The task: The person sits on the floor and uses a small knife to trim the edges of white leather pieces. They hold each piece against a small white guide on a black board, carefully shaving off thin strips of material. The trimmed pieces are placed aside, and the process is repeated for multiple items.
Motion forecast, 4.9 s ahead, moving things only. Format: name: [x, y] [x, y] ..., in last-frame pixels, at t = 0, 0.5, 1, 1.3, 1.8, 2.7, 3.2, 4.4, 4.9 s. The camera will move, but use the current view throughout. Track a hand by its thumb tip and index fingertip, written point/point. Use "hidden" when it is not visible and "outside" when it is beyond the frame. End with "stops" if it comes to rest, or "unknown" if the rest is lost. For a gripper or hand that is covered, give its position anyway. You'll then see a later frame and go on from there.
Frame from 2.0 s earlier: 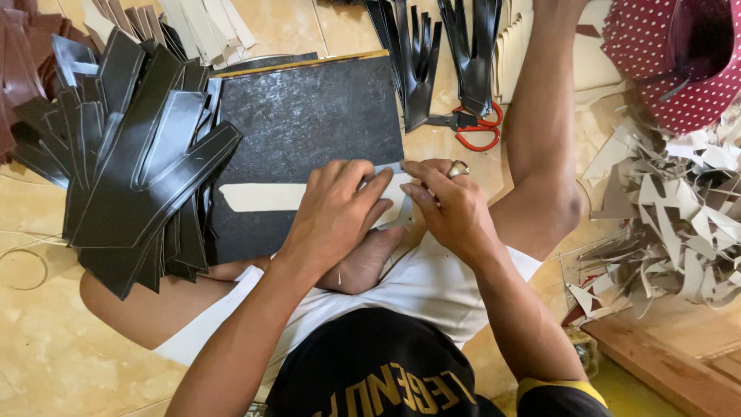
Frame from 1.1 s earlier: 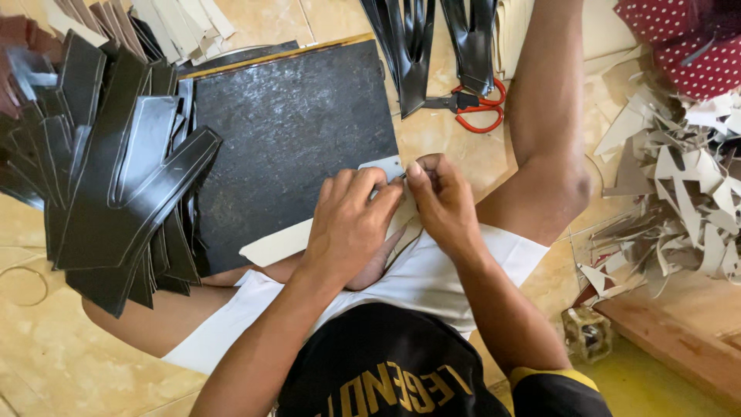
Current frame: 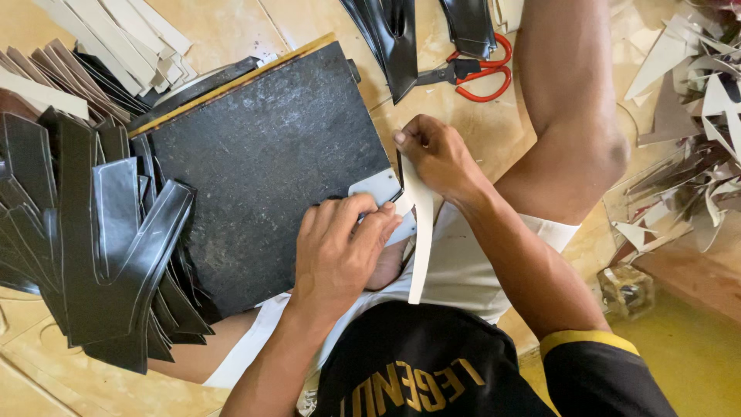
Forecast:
V-shaped leather piece, black with white backing: [417, 197] [419, 180] [428, 140] [494, 140] [359, 242] [264, 260] [280, 263] [376, 189] [386, 188]
left hand: [400, 225]/[390, 213] [402, 222]/[395, 214] [409, 223]/[398, 218] [408, 242]/[405, 234] [346, 262]/[318, 218] [377, 246]/[375, 222] [384, 248]/[384, 233] [400, 244]/[405, 226] [419, 235]/[419, 218]
right hand: [396, 136]/[406, 149] [412, 127]/[422, 135] [446, 110]/[457, 117] [556, 111]/[542, 122] [390, 328]/[400, 301] [402, 225]/[389, 216] [415, 199]/[412, 189] [409, 136]/[413, 148] [470, 89]/[447, 110]

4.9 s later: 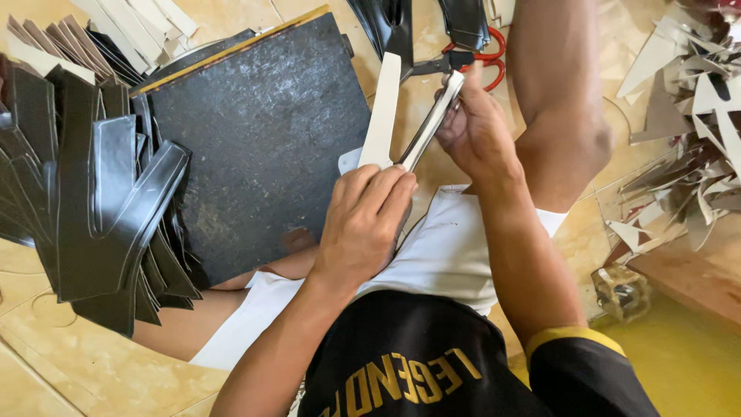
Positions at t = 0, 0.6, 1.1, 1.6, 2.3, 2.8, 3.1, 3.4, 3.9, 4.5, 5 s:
V-shaped leather piece, black with white backing: [382, 156] [376, 190] [375, 196] [381, 189] [412, 159] [412, 142] [414, 128] [409, 116] [530, 82] [280, 190] [257, 210]
left hand: [411, 197]/[411, 178] [382, 206]/[361, 169] [351, 184]/[363, 155] [369, 210]/[362, 189] [383, 213]/[382, 192] [395, 210]/[392, 192] [390, 205]/[391, 188] [396, 200]/[392, 188] [397, 208]/[395, 191] [262, 193]/[206, 168] [359, 180]/[355, 161]
right hand: [467, 66]/[445, 87] [395, 178]/[385, 159] [413, 185]/[394, 159] [398, 181]/[381, 162] [426, 192]/[433, 184] [408, 155]/[407, 164] [411, 140]/[408, 153] [411, 127]/[408, 134] [532, 98]/[521, 93] [391, 173]/[391, 148] [409, 188]/[401, 180]

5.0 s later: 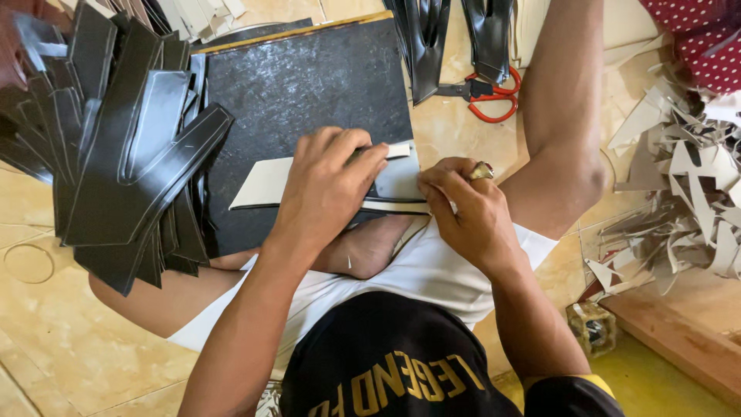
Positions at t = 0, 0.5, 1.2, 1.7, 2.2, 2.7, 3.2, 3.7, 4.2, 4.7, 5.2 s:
V-shaped leather piece, black with white backing: [280, 183] [290, 197] [321, 212] [411, 200] [416, 194] [430, 175] [439, 171] [451, 200] [490, 134] [427, 22] [425, 39]
left hand: [384, 169]/[384, 149] [386, 186]/[396, 163] [404, 184]/[414, 161] [406, 184]/[412, 172] [416, 184]/[410, 174] [421, 181]/[414, 174] [426, 190]/[430, 167] [429, 202]/[441, 177] [426, 192]/[437, 154] [413, 185]/[424, 166] [340, 190]/[334, 162]
right hand: [429, 184]/[423, 174] [419, 173]/[413, 162] [424, 150]/[426, 156] [427, 137]/[423, 156] [421, 127]/[424, 145] [417, 119]/[428, 134] [479, 80]/[489, 85] [424, 140]/[420, 121] [483, 134]/[498, 127] [403, 62]/[456, 19] [416, 108]/[453, 74]

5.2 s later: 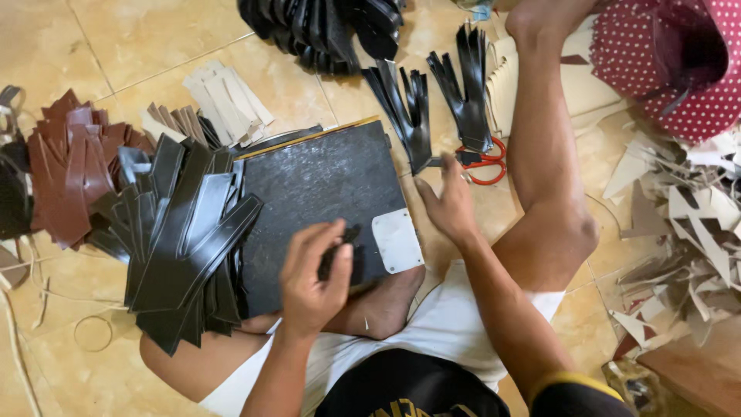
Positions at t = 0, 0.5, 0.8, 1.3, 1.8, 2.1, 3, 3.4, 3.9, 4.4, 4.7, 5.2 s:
V-shaped leather piece, black with white backing: [178, 262] [200, 242] [138, 246] [369, 245] [324, 254] [320, 261] [413, 261] [426, 261] [432, 242] [431, 238] [430, 231] [463, 203]
left hand: [346, 246]/[340, 224] [216, 252]/[182, 231] [99, 266]/[107, 259] [384, 321]/[387, 310] [398, 256]/[393, 228] [396, 262]/[396, 236] [418, 248]/[409, 231] [415, 249]/[409, 231] [417, 245]/[411, 227] [418, 246]/[414, 228] [423, 238]/[415, 231] [427, 248]/[425, 229]
right hand: [418, 182]/[446, 153] [465, 237]/[472, 221] [463, 243]/[467, 229] [397, 249]/[411, 222] [413, 236]/[409, 220] [415, 238]/[407, 228] [423, 210]/[424, 220] [423, 201]/[426, 210] [415, 190]/[424, 197] [422, 192]/[431, 197] [432, 187]/[441, 191] [478, 163]/[489, 168]

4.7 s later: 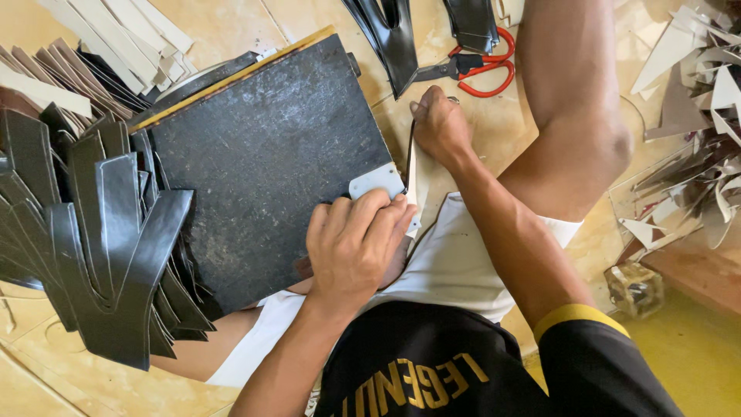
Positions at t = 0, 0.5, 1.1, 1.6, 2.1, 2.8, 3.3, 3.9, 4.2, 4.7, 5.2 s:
V-shaped leather piece, black with white backing: [418, 168] [458, 132] [378, 205] [281, 239] [266, 252] [292, 252] [333, 194] [380, 177] [398, 176] [392, 229] [386, 242]
left hand: [412, 209]/[400, 205] [418, 220]/[413, 198] [384, 232]/[365, 179] [311, 244]/[293, 214] [376, 241]/[375, 218] [393, 245]/[387, 219] [390, 235]/[382, 220] [405, 225]/[407, 210] [417, 226]/[420, 212] [384, 245]/[372, 221] [384, 248]/[376, 224]
right hand: [413, 105]/[425, 107] [471, 64]/[485, 67] [414, 290]/[424, 274] [390, 200]/[380, 184] [417, 216]/[389, 208] [408, 173]/[412, 184] [415, 150]/[418, 168] [423, 126]/[430, 142] [476, 103]/[462, 125] [418, 180]/[438, 146] [412, 236]/[387, 221]

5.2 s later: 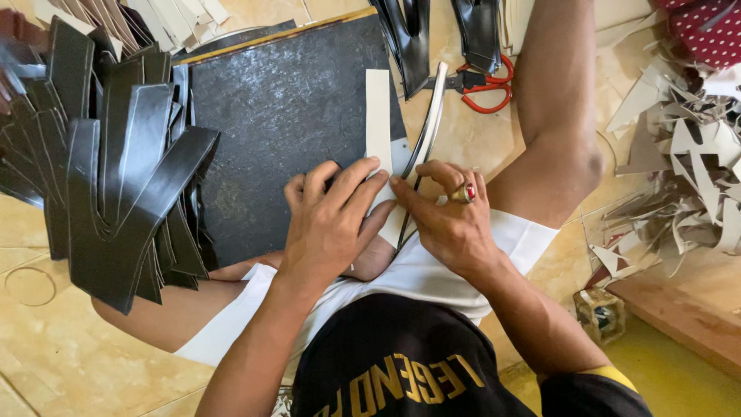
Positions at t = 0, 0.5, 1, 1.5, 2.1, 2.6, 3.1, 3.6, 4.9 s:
V-shaped leather piece, black with white backing: [388, 199] [399, 187] [396, 167] [416, 160] [421, 136] [423, 116] [529, 91] [375, 160] [284, 207]
left hand: [386, 205]/[382, 177] [385, 190]/[378, 165] [387, 200]/[381, 179] [378, 206]/[387, 186] [407, 196]/[404, 172] [410, 195]/[408, 172] [409, 196]/[417, 162] [293, 177]/[271, 142] [374, 197]/[385, 170]
right hand: [411, 200]/[391, 179] [412, 182]/[416, 159] [402, 191]/[389, 170] [438, 196]/[423, 173] [414, 154]/[411, 166] [415, 132]/[408, 145] [525, 108]/[512, 102] [403, 179]/[410, 138] [419, 175]/[404, 164]

